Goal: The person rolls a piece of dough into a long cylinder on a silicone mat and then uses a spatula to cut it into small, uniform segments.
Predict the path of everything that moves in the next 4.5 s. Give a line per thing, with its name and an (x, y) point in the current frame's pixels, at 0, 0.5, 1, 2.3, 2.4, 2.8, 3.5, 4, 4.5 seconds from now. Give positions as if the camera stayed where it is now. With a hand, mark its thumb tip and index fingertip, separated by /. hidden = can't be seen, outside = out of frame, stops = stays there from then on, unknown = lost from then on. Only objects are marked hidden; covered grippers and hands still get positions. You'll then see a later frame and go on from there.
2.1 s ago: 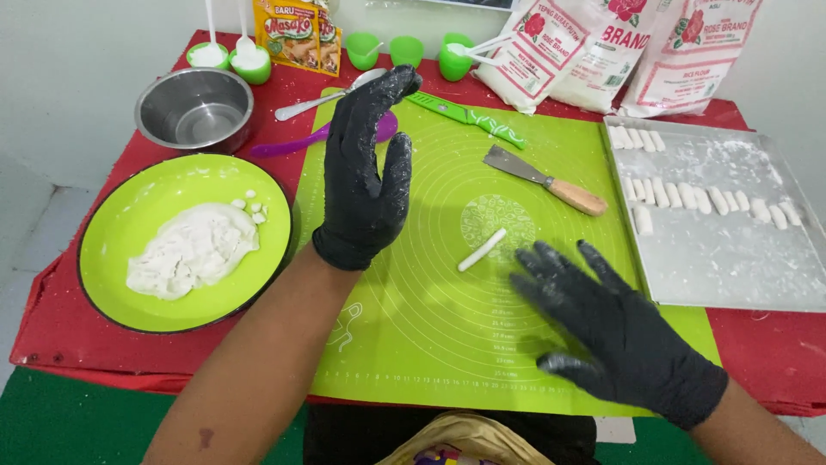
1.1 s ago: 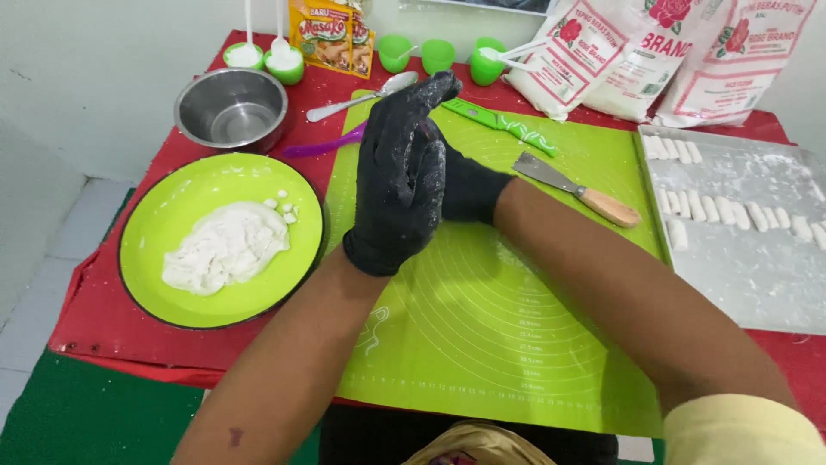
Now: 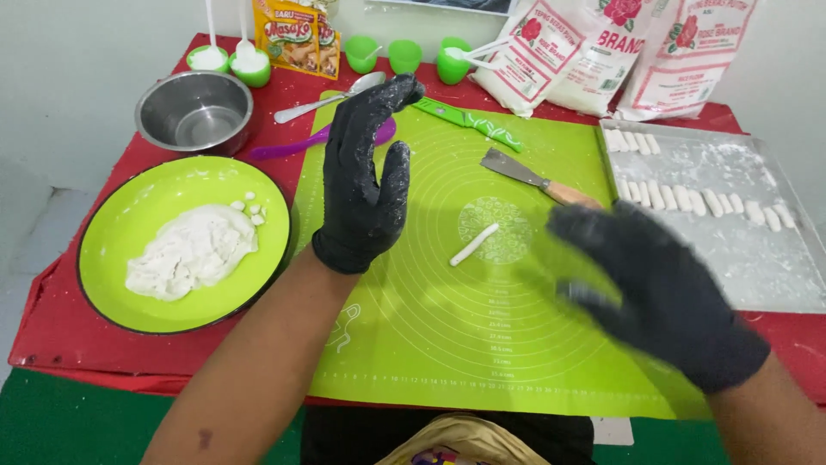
wooden-handled metal spatula: (541, 182) (542, 180) (596, 149) (552, 190) (551, 190) (545, 191) (548, 190) (542, 193) (535, 192)
left hand: (397, 142)/(404, 98) (454, 204)/(467, 177) (445, 227)/(455, 189) (446, 229)/(455, 188) unknown
right hand: (558, 299)/(542, 228) (553, 199)/(552, 176) (599, 146)/(630, 123) (556, 165)/(555, 166) (553, 166)/(554, 166) (546, 168)/(547, 167) (550, 165)/(553, 162) (545, 168)/(546, 167) (530, 171)/(534, 170)

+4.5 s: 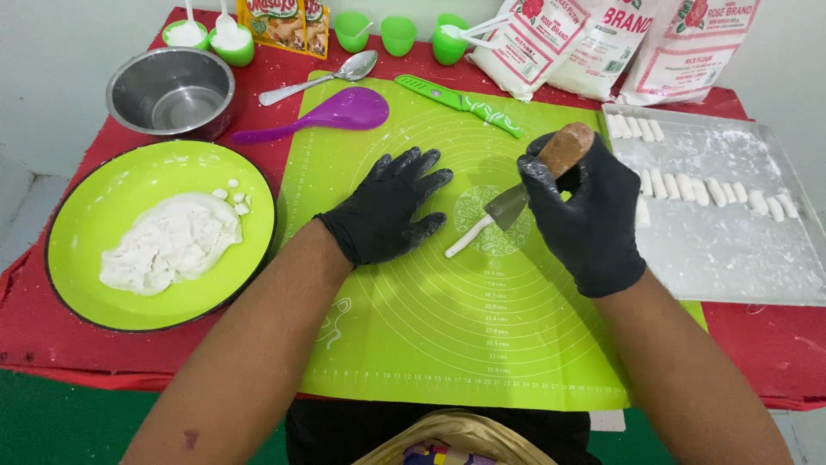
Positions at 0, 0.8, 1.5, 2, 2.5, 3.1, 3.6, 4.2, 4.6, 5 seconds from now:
wooden-handled metal spatula: (536, 180) (582, 151) (566, 211) (552, 215) (531, 222) (531, 222) (531, 222) (579, 191) (523, 214) (502, 218)
right hand: (530, 157)/(534, 156) (588, 127)/(594, 128) (543, 174)/(565, 149) (523, 182)/(508, 170) (493, 193)/(469, 177) (183, 166)/(161, 152) (520, 103)/(522, 78) (557, 168)/(566, 140) (527, 174)/(530, 184) (501, 193)/(507, 198)

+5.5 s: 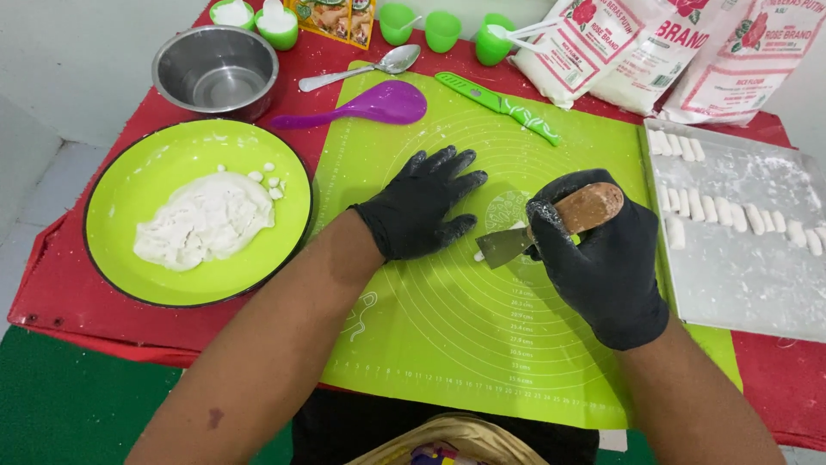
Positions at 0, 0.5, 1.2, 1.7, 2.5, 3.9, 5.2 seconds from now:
wooden-handled metal spatula: (543, 229) (532, 230) (621, 197) (603, 209) (575, 171) hidden (577, 220)
left hand: (471, 221)/(486, 177) (471, 220)/(485, 178) (484, 205)/(483, 186) (470, 271)/(467, 241) (506, 202)/(522, 162) (485, 191)/(475, 193) (485, 214)/(498, 176)
right hand: (536, 202)/(544, 210) (515, 208)/(527, 210) (651, 149)/(636, 162) (599, 148)/(607, 204) (504, 227)/(507, 197) (312, 83)/(323, 78) (557, 197)/(584, 162)

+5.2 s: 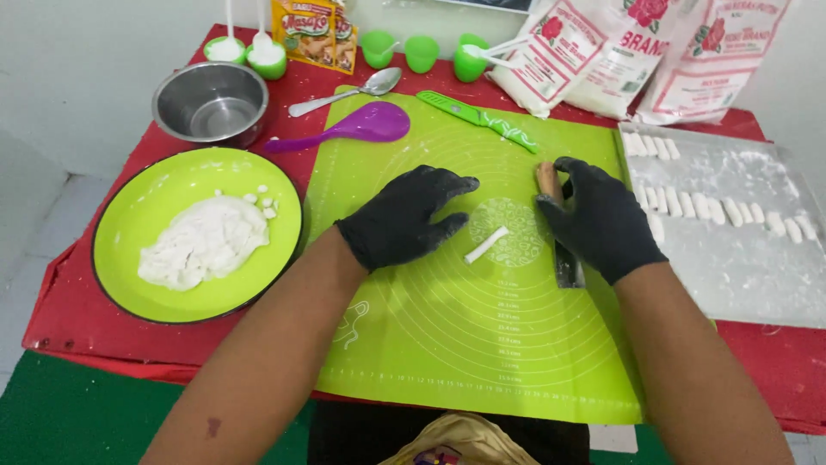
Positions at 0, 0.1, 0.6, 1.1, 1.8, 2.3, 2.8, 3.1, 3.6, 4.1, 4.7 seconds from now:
wooden-handled metal spatula: (558, 222) (567, 223) (568, 215) (543, 218) (535, 218) (515, 203) (524, 216) (522, 210) (523, 210) (528, 208) (593, 176)
right hand: (536, 201)/(559, 166) (543, 199)/(564, 166) (597, 183)/(581, 191) (548, 194)/(549, 198) (535, 195)/(539, 200) (501, 188)/(518, 193) (510, 203)/(521, 203) (512, 194)/(523, 198) (514, 191)/(527, 196) (521, 190)/(529, 195) (619, 132)/(618, 158)

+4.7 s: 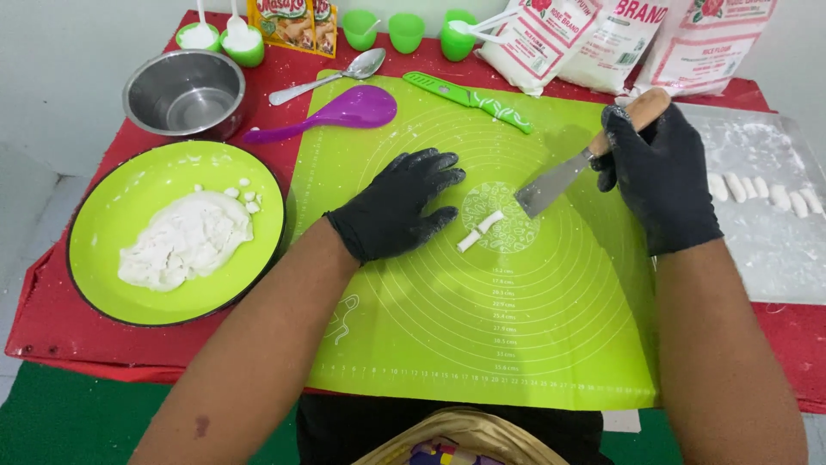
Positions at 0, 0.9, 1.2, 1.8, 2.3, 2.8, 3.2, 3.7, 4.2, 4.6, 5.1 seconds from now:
wooden-handled metal spatula: (587, 155) (573, 179) (576, 176) (606, 166) (538, 189) (532, 190) (540, 186) (546, 191) (543, 200) (537, 193) (537, 195)
left hand: (453, 212)/(462, 176) (464, 223)/(472, 178) (470, 228)/(478, 178) (458, 199)/(473, 178) (449, 216)/(469, 179) (449, 215)/(469, 178) (457, 233)/(468, 177) (456, 253)/(472, 178) (453, 256)/(469, 179) stops
right hand: (613, 107)/(612, 134) (593, 181)/(597, 149) (592, 179)/(597, 151) (618, 156)/(626, 139) (555, 156)/(558, 154) (546, 159)/(546, 156) (556, 147)/(565, 149) (561, 174)/(571, 133) (564, 200)/(561, 169) (561, 185)/(552, 156) (561, 194)/(551, 164)

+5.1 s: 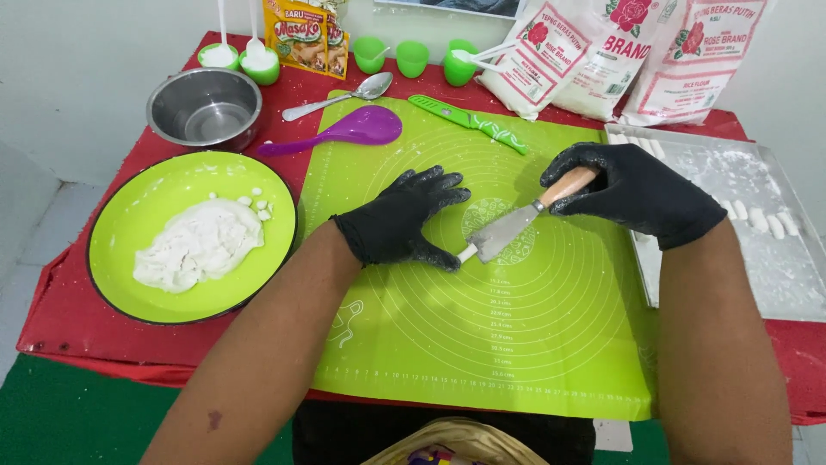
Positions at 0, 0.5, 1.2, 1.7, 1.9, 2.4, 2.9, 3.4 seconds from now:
wooden-handled metal spatula: (533, 211) (534, 211) (529, 215) (525, 219) (521, 224) (537, 216) (727, 165) (787, 179)
short white dough segment: (467, 253) (467, 253) (467, 253) (465, 255) (465, 254) (476, 236) (657, 123) (770, 136)
left hand: (453, 270)/(468, 195) (454, 271)/(469, 194) (453, 272)/(469, 196) (453, 270)/(470, 199) (455, 270)/(469, 200) (465, 227)/(476, 168) (472, 220)/(481, 186) (481, 230)/(493, 203)
right hand: (555, 211)/(546, 183) (555, 212)/(549, 184) (551, 214)/(541, 189) (545, 219)/(536, 193) (541, 228)/(532, 198) (557, 226)/(544, 199) (742, 181)/(746, 177) (786, 211)/(791, 179)

